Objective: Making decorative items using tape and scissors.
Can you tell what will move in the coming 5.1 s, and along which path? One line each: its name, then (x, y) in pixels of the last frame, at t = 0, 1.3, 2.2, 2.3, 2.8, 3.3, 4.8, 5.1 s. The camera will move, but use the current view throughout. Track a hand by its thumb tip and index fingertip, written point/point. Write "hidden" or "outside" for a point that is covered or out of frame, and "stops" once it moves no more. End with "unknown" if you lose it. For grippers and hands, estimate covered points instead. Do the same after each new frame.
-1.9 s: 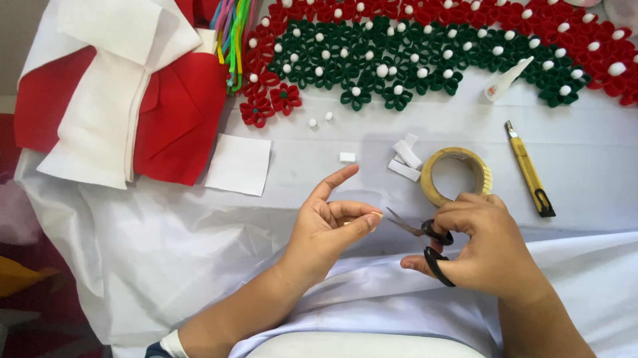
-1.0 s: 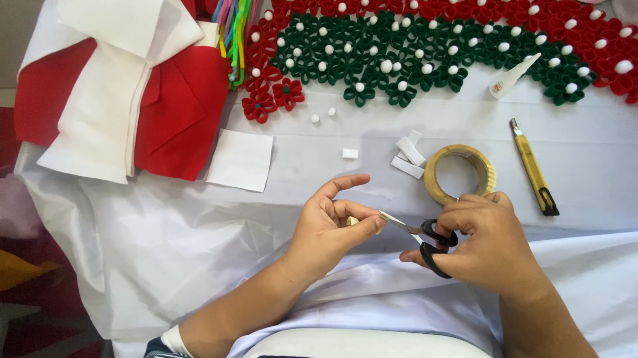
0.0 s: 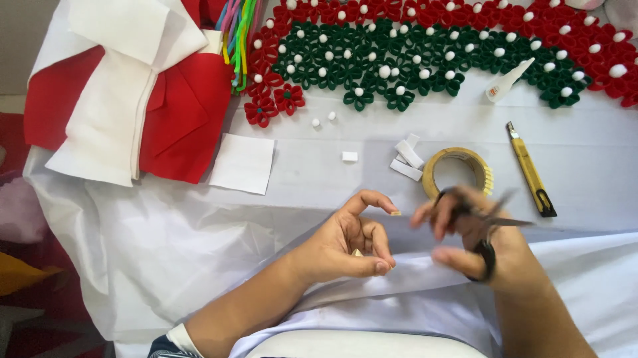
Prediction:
black-handled scissors: (485, 225) (522, 138) (523, 133) (553, 143) (412, 222) (408, 225) (422, 242) (465, 212)
pale yellow tape strip: (359, 254) (368, 251) (369, 248) (376, 241) (354, 208) (352, 214) (361, 239) (371, 246)
small tape snippet: (396, 213) (485, 163) (485, 163) (485, 163) hidden hidden hidden hidden
small tape snippet: hidden hidden hidden hidden hidden hidden (379, 205) (397, 205)
left hand: (384, 269)/(393, 210) (395, 263)/(406, 216) (396, 258)/(406, 212) (391, 250)/(399, 205) (364, 213)/(355, 179) (367, 219)/(358, 184) (371, 245)/(373, 200) (382, 255)/(395, 203)
right hand: (435, 258)/(445, 230) (495, 157)/(518, 129) (493, 153)/(528, 118) (513, 143)/(550, 120) (393, 255)/(429, 235) (388, 257)/(428, 243) (408, 282)/(439, 259) (417, 227)/(440, 210)

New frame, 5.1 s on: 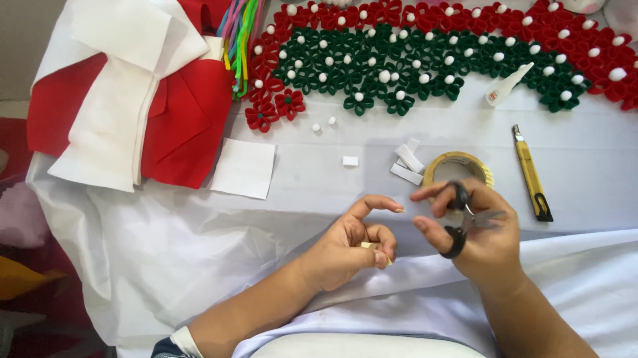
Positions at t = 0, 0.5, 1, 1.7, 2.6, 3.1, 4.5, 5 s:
black-handled scissors: (466, 217) (500, 198) (513, 137) (509, 130) (412, 234) (412, 233) (463, 206) (470, 204)
pale yellow tape strip: (373, 250) (375, 251) (375, 250) (375, 241) (357, 219) (357, 219) (374, 253) (377, 253)
small tape snippet: (399, 210) (432, 203) (481, 162) (479, 160) hidden hidden hidden hidden
left hand: (383, 259)/(396, 208) (389, 264)/(408, 210) (390, 262)/(404, 216) (389, 253)/(400, 208) (369, 225)/(367, 187) (371, 225)/(369, 187) (390, 272)/(408, 209) (391, 271)/(412, 208)
right hand: (418, 232)/(441, 215) (447, 210)/(491, 173) (491, 157)/(507, 129) (484, 150)/(517, 114) (396, 267)/(434, 250) (395, 267)/(432, 248) (420, 225)/(459, 190) (427, 221)/(463, 185)

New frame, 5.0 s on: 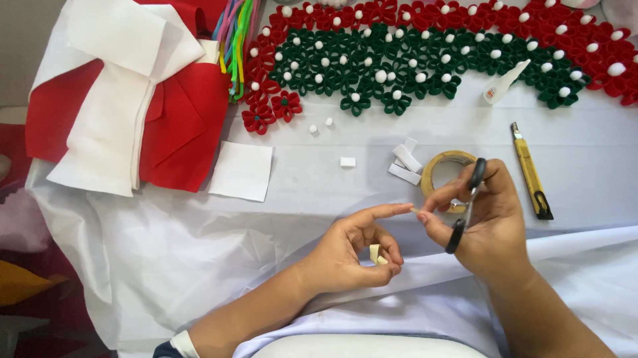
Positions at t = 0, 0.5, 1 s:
black-handled scissors: (470, 204) (512, 133) (499, 129)
small tape snippet: (416, 211) (479, 157) (475, 158)
right hand: (426, 222)/(462, 185) (490, 150)/(504, 122) (490, 153)/(491, 123)

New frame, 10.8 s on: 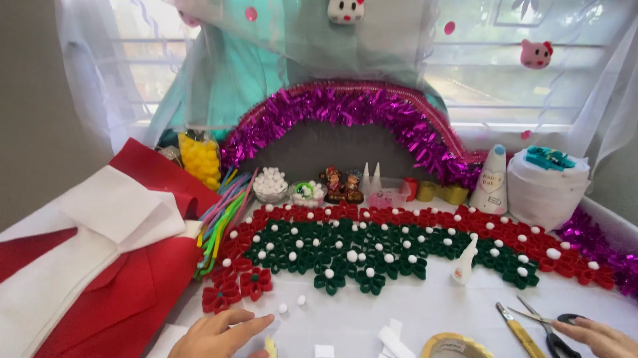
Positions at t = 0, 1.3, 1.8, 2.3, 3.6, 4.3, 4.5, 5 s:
black-handled scissors: (547, 325) (560, 317) (561, 305) (554, 243) (405, 342) (413, 345) (448, 330) (451, 306)
pale yellow tape strip: (270, 347) (326, 302) (327, 285) (330, 299) (364, 317) (357, 316) (357, 313) (378, 350)
left hand: (254, 354)/(269, 328) (319, 302)/(330, 289) (321, 308)/(333, 277) (318, 298)/(329, 284) (352, 325)/(351, 313) (343, 310)/(349, 309) (352, 319)/(345, 317) outside/(387, 354)
right hand: (564, 342)/(560, 329) (568, 347)/(589, 332) (556, 333)/(598, 319) (545, 284)/(556, 263) outside outside (435, 351)/(429, 329) (405, 349)/(439, 288)

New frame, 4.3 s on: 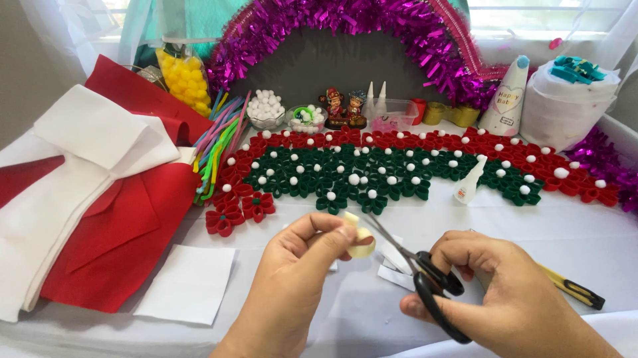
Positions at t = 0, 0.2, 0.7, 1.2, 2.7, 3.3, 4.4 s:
black-handled scissors: (417, 268) (455, 252) (461, 228) (465, 221) (477, 218) (453, 233) (429, 260)
pale yellow tape strip: (360, 239) (360, 235) (382, 271) (393, 258) (382, 226) (377, 249) (377, 262)
left hand: (345, 233)/(352, 232) (354, 241)/(347, 239) (391, 279)/(392, 271) (402, 274)/(391, 271) (382, 257)/(355, 209) (361, 258)/(364, 239) (365, 263)/(369, 253)
right hand: (405, 307)/(444, 309) (441, 272)/(434, 253) (410, 270)/(449, 211) (425, 252)/(458, 210) (430, 247)/(465, 212) (402, 267)/(448, 219) (396, 282)/(437, 232)

